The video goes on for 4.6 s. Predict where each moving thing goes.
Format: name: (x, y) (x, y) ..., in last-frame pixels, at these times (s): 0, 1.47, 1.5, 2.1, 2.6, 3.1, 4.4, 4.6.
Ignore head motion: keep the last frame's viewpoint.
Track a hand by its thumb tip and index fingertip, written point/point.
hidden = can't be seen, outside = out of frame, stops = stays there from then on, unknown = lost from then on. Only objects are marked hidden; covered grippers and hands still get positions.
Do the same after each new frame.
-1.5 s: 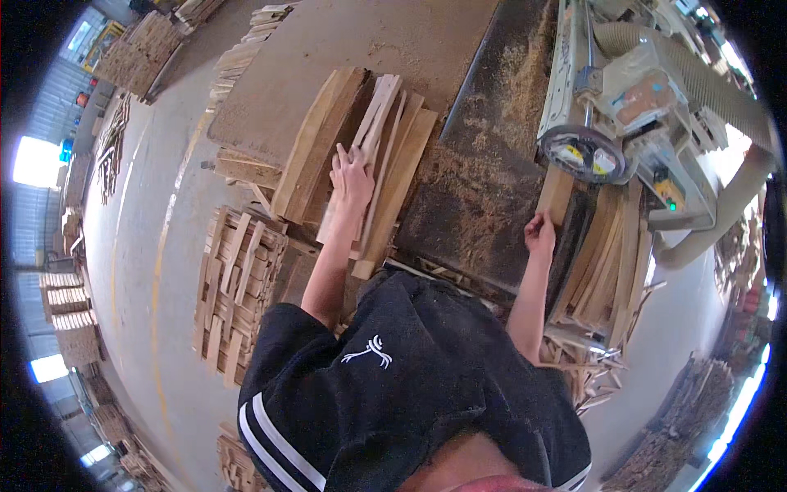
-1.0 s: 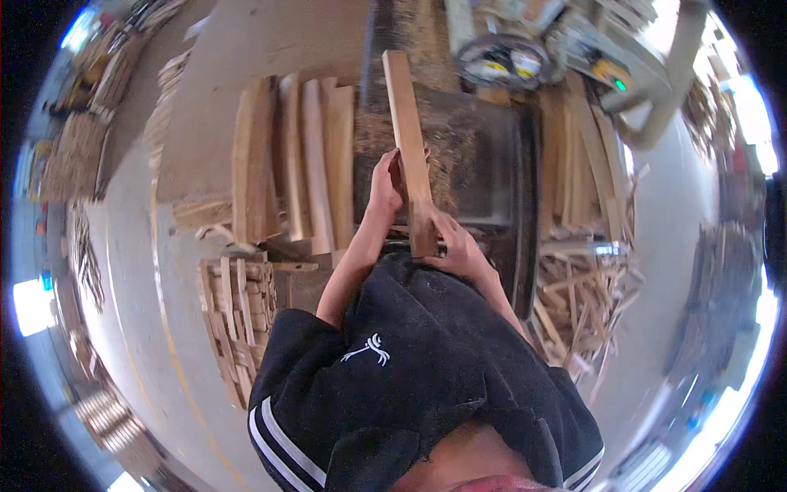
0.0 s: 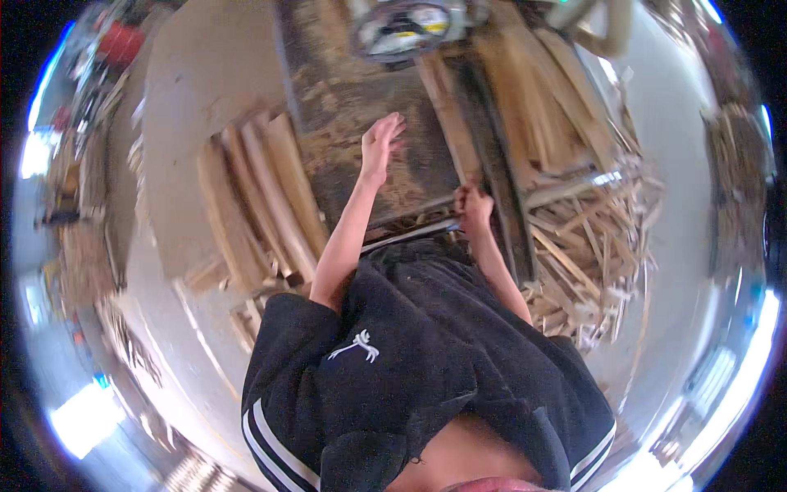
wooden plank: (278, 200) (410, 160) (423, 161) (449, 115) (436, 88) (426, 70) hidden hidden
wooden plank: (299, 187) (299, 187) (299, 187) (299, 187) (271, 179) (307, 182) (459, 107) (452, 94)
narrow wooden strip: hidden (281, 200) (281, 200) (281, 200) (281, 200) (281, 200) (281, 200) (249, 175)
left hand: (386, 119)/(393, 114) (385, 154)/(398, 143) (401, 155)/(410, 144) (394, 143)/(375, 129) (297, 193)/(274, 183) (303, 179)/(301, 172) (295, 163)/(280, 152) (281, 191)/(261, 180)
right hand: (471, 174)/(460, 190) (448, 239)/(450, 221) (458, 240)/(458, 232) (472, 166)/(464, 181) (455, 112)/(446, 126) (392, 206)/(392, 186) (471, 141)/(462, 155) (464, 117)/(454, 133)

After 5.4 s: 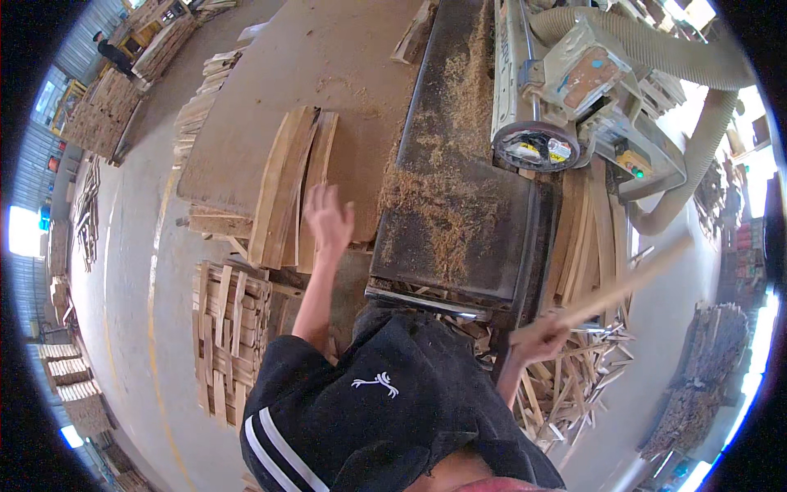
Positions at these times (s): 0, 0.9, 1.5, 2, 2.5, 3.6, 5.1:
wooden plank: (316, 178) (466, 242) (513, 233) (519, 210) (521, 188) hidden hidden
wooden plank: (285, 187) (285, 187) (285, 187) (279, 178) (321, 195) (508, 232) hidden
wooden plank: hidden hidden hidden hidden (328, 158) (328, 158) (458, 246)
left hand: (349, 206)/(335, 188) (467, 258)/(474, 248) (507, 274)/(501, 242) (288, 185)/(260, 181) (325, 201)/(306, 186) (504, 259)/(508, 229) (453, 237)/(472, 238)
right hand: (554, 320)/(565, 320) (471, 316)/(488, 292) (493, 295)/(481, 299) (515, 236)/(501, 248) (500, 220)/(490, 224) (493, 290)/(476, 300) (470, 338)/(494, 311)

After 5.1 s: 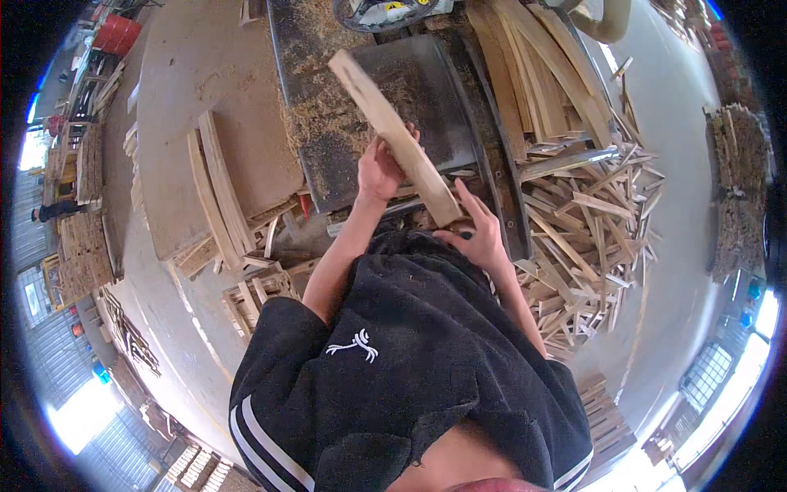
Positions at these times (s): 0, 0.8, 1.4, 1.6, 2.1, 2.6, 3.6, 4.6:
wooden plank: (396, 139) (445, 94) (437, 64) (432, 55) hidden hidden hidden hidden
wooden plank: (226, 184) (226, 184) (225, 185) (247, 177) (373, 124) (443, 108) (434, 50) hidden
wooden plank: (210, 200) (210, 200) (210, 200) (210, 200) (210, 200) (210, 200) (231, 179) (451, 119)
left hand: (376, 134)/(398, 124) (456, 114)/(429, 79) (238, 186)/(214, 197) (256, 178)/(239, 187) (362, 124)/(386, 127) (468, 163)/(445, 135) (232, 186)/(230, 183) (457, 150)/(447, 133)
right hand: (444, 226)/(452, 185) (450, 153)/(448, 174) (438, 87)/(437, 107) (424, 78)/(428, 92) (412, 202)/(415, 166) (464, 192)/(463, 205) (436, 63)/(429, 76) (472, 209)/(451, 217)

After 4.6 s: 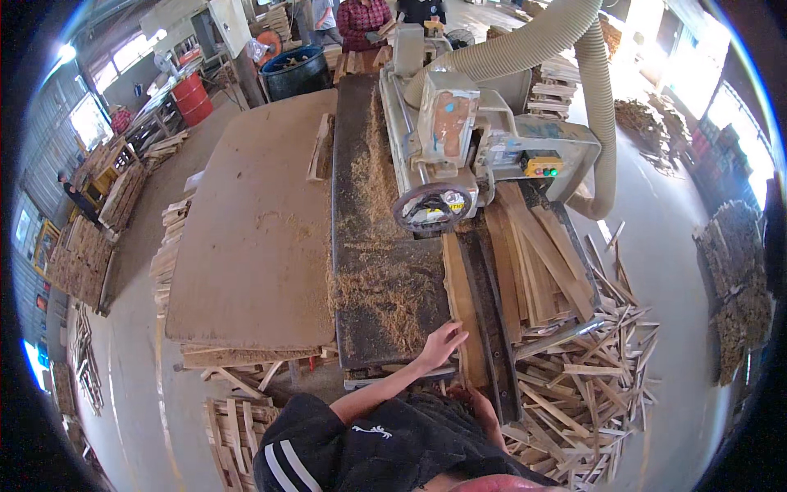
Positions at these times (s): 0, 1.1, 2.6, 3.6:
left hand: (465, 336)/(458, 321) (465, 363)/(459, 326) unknown
right hand: (472, 383)/(453, 390) (489, 369)/(478, 370) (505, 387)/(497, 388) (508, 384)/(500, 385)

